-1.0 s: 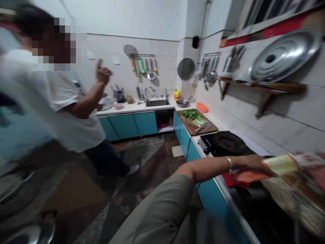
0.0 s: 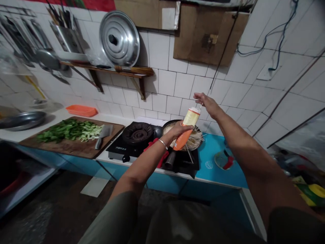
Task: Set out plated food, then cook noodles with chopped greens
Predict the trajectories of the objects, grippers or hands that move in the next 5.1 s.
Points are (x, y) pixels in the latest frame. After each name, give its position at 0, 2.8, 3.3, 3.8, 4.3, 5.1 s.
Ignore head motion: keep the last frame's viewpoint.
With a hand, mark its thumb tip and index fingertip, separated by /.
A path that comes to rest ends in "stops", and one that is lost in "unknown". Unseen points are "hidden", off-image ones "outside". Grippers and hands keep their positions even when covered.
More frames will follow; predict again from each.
orange and yellow noodle packet: (186, 129) outside stops
metal ladle: (189, 152) (189, 152) (189, 152) (189, 152) (189, 152) (190, 135)
right hand: (196, 96)/(192, 98) (211, 146)/(211, 148) unknown

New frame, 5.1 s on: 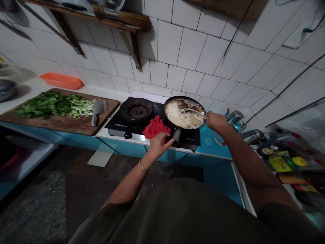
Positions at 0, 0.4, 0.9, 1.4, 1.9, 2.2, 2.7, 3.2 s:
metal ladle: (196, 113) (185, 112) (192, 116) (193, 111) (195, 113) (195, 114) (196, 123) (203, 128)
left hand: (173, 140)/(170, 136) (172, 144)/(169, 142) (173, 151)/(170, 150) (172, 152)/(170, 150) (170, 152)/(168, 151) (171, 154)/(170, 154) (174, 158)/(173, 158) (173, 159)/(173, 161)
right hand: (207, 119)/(207, 116) (200, 119)/(198, 117) (201, 124)/(200, 121) (203, 117)/(202, 114) (204, 117)/(203, 116) (203, 125)/(202, 124) (209, 135)/(210, 134) (219, 135)/(220, 133)

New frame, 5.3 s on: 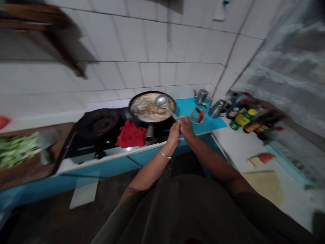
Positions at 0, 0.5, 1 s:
metal ladle: (168, 108) (240, 116) (278, 148)
left hand: (178, 121)/(181, 125) (239, 140)/(231, 140) (275, 165)/(265, 166)

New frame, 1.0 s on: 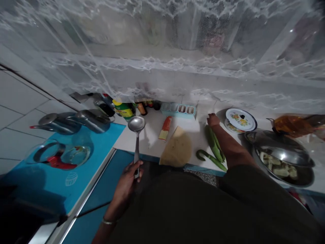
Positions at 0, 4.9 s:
metal ladle: (137, 138) (184, 122)
left hand: (142, 160)/(142, 164) (183, 136)/(181, 139)

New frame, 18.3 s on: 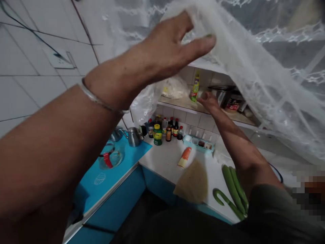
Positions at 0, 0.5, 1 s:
white lace curtain: (249, 58) (204, 51) (171, 94)
yellow-green seasoning pouch: (195, 89) (175, 124) (161, 150)
left hand: (210, 46)/(213, 37) (182, 74)/(188, 67) (142, 132)/(143, 128)

